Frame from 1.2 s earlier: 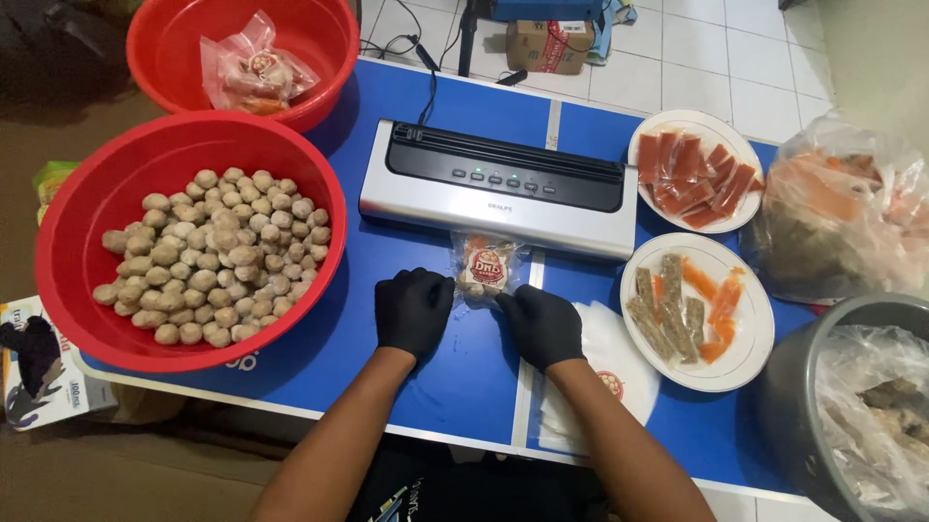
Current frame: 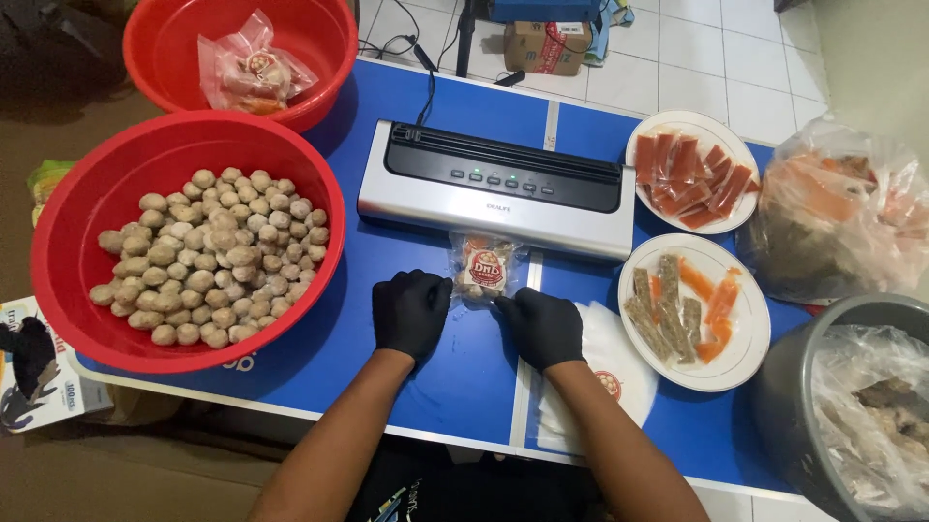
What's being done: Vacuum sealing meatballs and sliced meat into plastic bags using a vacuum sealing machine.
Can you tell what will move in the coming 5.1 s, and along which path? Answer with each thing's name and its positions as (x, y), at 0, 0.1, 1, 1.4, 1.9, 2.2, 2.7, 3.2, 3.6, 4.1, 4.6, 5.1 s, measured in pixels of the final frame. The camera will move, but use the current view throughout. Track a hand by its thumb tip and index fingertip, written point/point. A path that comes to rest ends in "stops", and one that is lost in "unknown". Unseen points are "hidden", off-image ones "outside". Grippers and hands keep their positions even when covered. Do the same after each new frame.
right hand: (495, 294)/(515, 318) (496, 293)/(515, 318) (494, 291)/(515, 313) (494, 290)/(513, 310) (496, 289)/(515, 314) (494, 290)/(514, 313) (494, 289)/(512, 308) (493, 291)/(511, 299) (492, 292)/(512, 300) (492, 288)/(513, 309) (495, 292)/(514, 318) (500, 280)/(515, 276)

